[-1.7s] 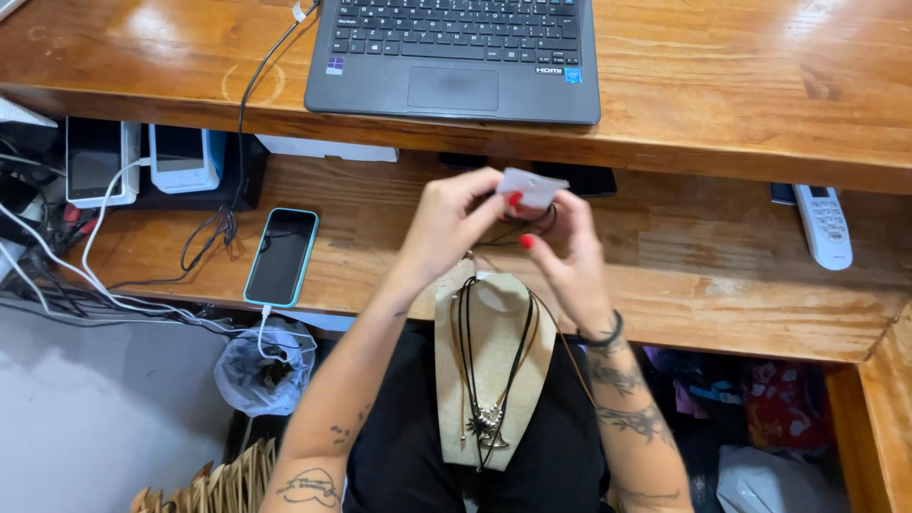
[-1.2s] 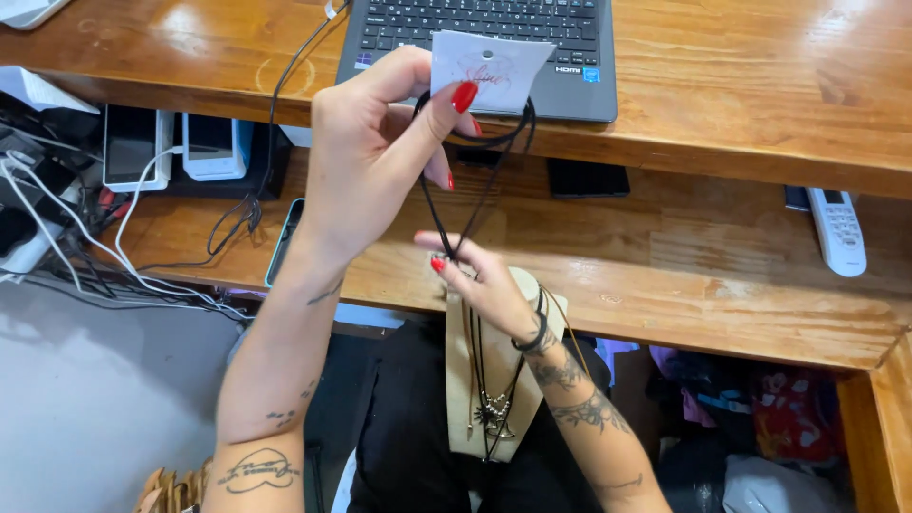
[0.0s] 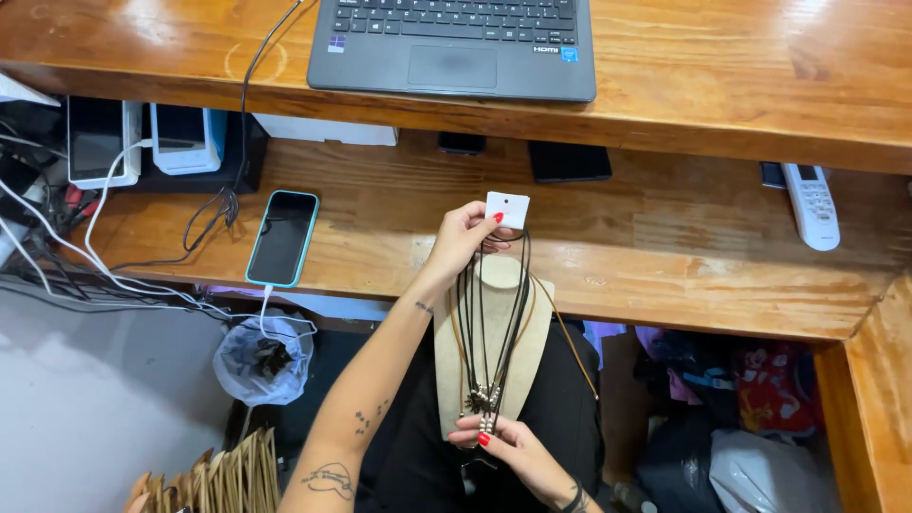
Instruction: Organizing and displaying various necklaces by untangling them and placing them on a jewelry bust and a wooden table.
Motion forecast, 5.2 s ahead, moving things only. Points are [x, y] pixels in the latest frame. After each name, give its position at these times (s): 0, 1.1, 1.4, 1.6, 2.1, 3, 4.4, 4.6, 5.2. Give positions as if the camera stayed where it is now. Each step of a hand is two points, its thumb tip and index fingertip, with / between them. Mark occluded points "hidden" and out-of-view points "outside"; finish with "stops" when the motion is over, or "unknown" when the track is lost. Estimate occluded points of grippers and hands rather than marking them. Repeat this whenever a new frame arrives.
black cord necklace with starfish pendant and white tag: [494, 328] [488, 337] [485, 338] [485, 336] [485, 335] [485, 338] [526, 338] [563, 271] [541, 208]
left hand: [499, 219]/[507, 216] [493, 237]/[491, 231] [478, 227]/[469, 218] [473, 234]/[475, 237] [477, 238]/[478, 244] [498, 244]/[480, 227] [456, 420]/[493, 421] [427, 355]/[447, 377] [456, 211]/[456, 218]
right hand: [478, 434]/[459, 425] [599, 361]/[580, 352] [587, 138]/[585, 117] [471, 111]/[479, 64] [451, 93]/[463, 59] [548, 133]/[541, 127] [620, 256]/[625, 261] [675, 221]/[676, 208] [626, 217]/[628, 218]

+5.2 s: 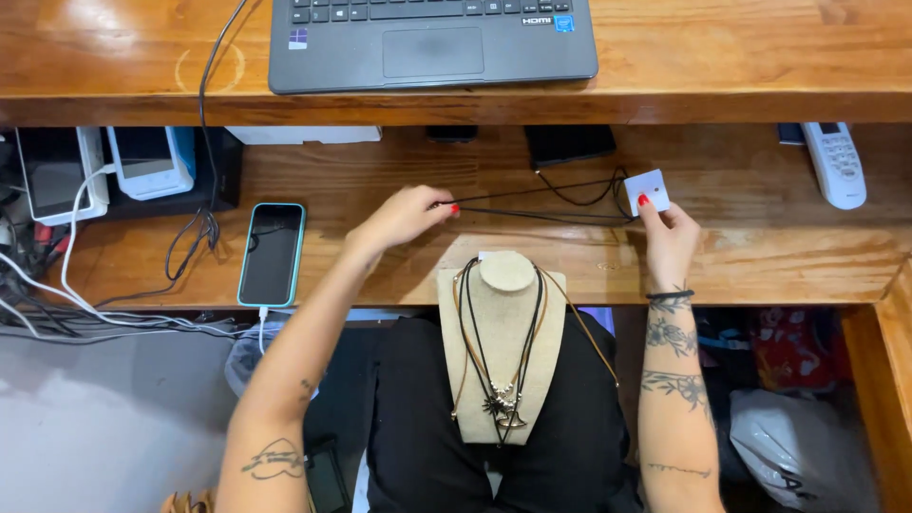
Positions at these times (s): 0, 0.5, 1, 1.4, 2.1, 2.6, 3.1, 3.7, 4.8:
black cord necklace with starfish pendant and white tag: [549, 204] [541, 204] [522, 206] stops
black cord necklace with open silver pendant and white tag: [502, 356] [502, 356] [502, 356] [501, 343] [527, 404] [518, 232] [451, 228] stops
brown cord necklace with sun pendant: [500, 349] [500, 349] [500, 349] [500, 349] [500, 349] [500, 349] [500, 349] [500, 349] [513, 368]
left hand: [455, 212]/[455, 218] [465, 211]/[472, 200] [490, 253]/[492, 253] [502, 238]/[503, 206] [511, 317]/[519, 304] [412, 181]/[405, 175] [363, 190]/[355, 190] [388, 215]/[385, 213] [520, 326]/[520, 316]
right hand: [639, 198]/[641, 199] [634, 197]/[654, 197] [613, 230]/[621, 213] [576, 250]/[590, 218] [520, 490]/[476, 493] [617, 269]/[593, 291] [533, 246]/[535, 254] [632, 243]/[632, 239] [531, 337]/[534, 332]

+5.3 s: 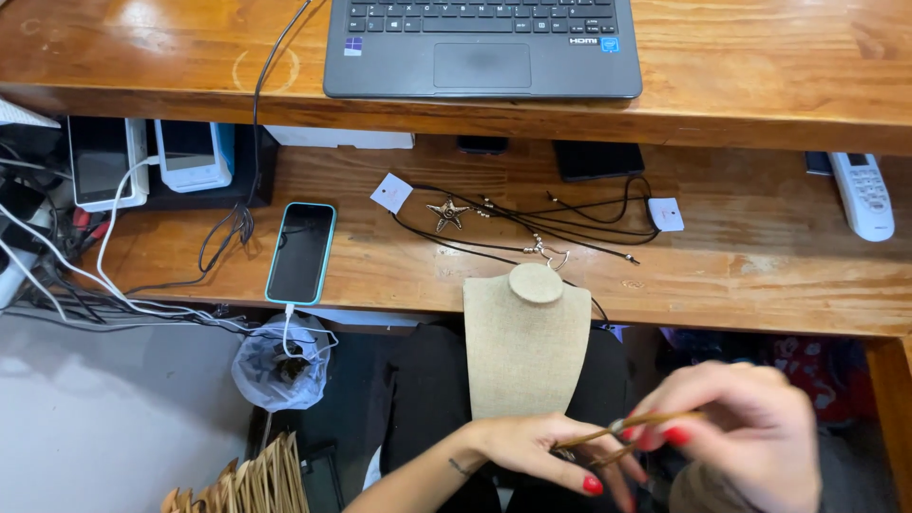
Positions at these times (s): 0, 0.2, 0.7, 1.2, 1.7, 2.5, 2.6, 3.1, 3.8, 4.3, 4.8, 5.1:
brown cord necklace with sun pendant: [606, 439] [667, 422] [626, 234] [639, 242] [631, 266] stops
left hand: [592, 490]/[642, 472] [572, 459]/[604, 478] [518, 222]/[541, 256] [580, 230]/[575, 243] [563, 229]/[556, 240] [450, 312]/[458, 336] stops
right hand: [667, 424]/[655, 427] [813, 373]/[786, 371] [777, 231]/[775, 243] [727, 244]/[720, 255] [718, 244]/[718, 254] [775, 257]/[733, 271] [772, 256]/[731, 271] [767, 255]/[728, 273] stops

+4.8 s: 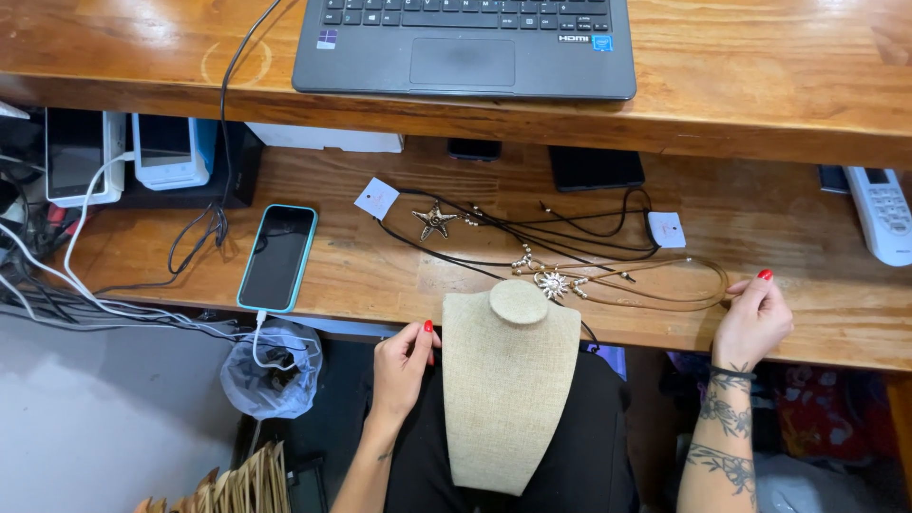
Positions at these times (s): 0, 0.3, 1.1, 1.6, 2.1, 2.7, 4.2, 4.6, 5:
brown cord necklace with sun pendant: [631, 282] [631, 282] [631, 282] [628, 282] [630, 282] [628, 283] hidden [485, 463] [492, 400]
right hand: [770, 276]/[730, 291] [769, 276]/[729, 292] [709, 270]/[731, 268] [717, 270]/[727, 272] [726, 271]/[728, 276] [717, 270]/[721, 275] unknown

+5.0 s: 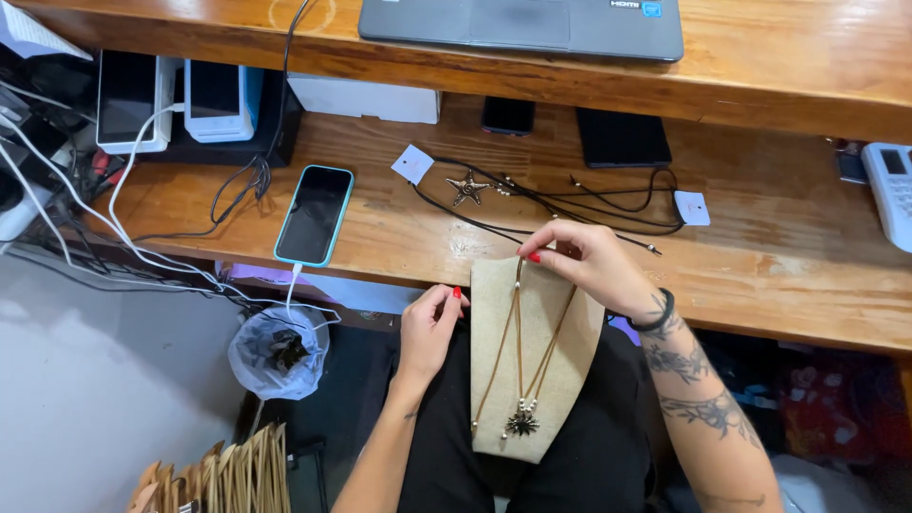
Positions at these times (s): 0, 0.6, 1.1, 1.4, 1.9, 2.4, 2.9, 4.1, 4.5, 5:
black cord necklace with open silver pendant and white tag: [507, 208] [507, 208] [507, 208] [507, 208] [507, 208] [507, 208] [507, 208] [578, 193] [777, 234] [691, 360]
brown cord necklace with sun pendant: [529, 349] [531, 340] [530, 338] [530, 338] [535, 336] [536, 343] [561, 346] stops
left hand: [457, 293]/[467, 306] [457, 294]/[466, 307] [457, 294]/[467, 307] [458, 293]/[467, 307] [458, 293]/[468, 308] [459, 294]/[469, 307] [421, 232]/[427, 237] [607, 120]/[600, 119] [889, 193]/[901, 189] [818, 305]/[828, 283]
right hand: [529, 257]/[519, 251] [531, 241]/[524, 234] [530, 239]/[526, 236] [544, 248]/[539, 247] [574, 244]/[557, 231] [518, 272]/[510, 256] [692, 309]/[638, 295] [694, 314]/[646, 295] [647, 322]/[710, 290] [603, 410]/[586, 405]

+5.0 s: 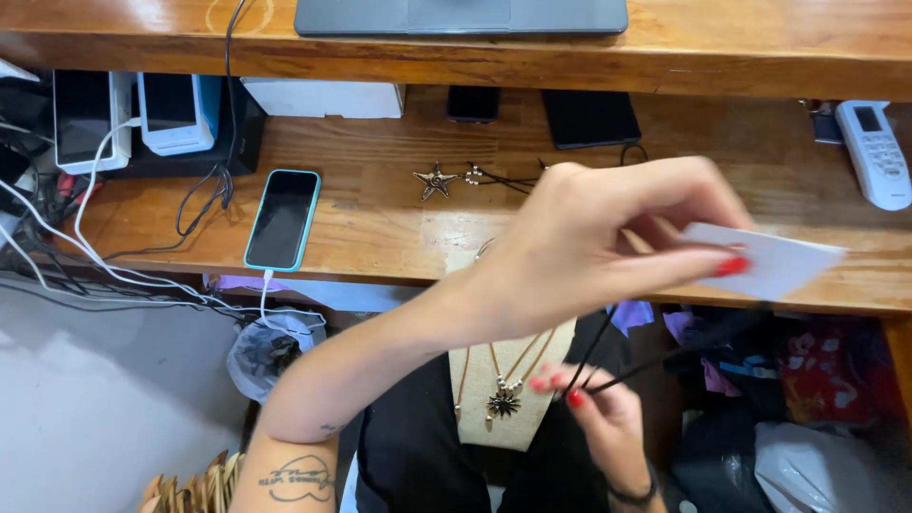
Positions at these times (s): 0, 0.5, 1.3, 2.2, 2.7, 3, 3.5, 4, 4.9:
black cord necklace with starfish pendant and white tag: [492, 180] [492, 180] [492, 180] [492, 180] [492, 180] [492, 180] [492, 180] [492, 180] [514, 161]
black cord necklace with open silver pendant and white tag: [648, 335] [516, 327] [514, 328] [513, 339] stops
left hand: [730, 268]/[739, 244] [538, 202]/[530, 203] [523, 219]/[520, 217] [522, 226]/[516, 228] [501, 218]/[500, 225] [463, 245]/[468, 228] [455, 270]/[458, 254] [462, 271]/[467, 256] [457, 276]/[466, 260]
right hand: [572, 392]/[556, 388] [500, 434]/[474, 430] [506, 401]/[484, 385] [508, 446]/[496, 423] [513, 448]/[495, 428] [530, 463]/[517, 429] [666, 276]/[660, 259] [670, 187]/[695, 179] [670, 197]/[686, 198]

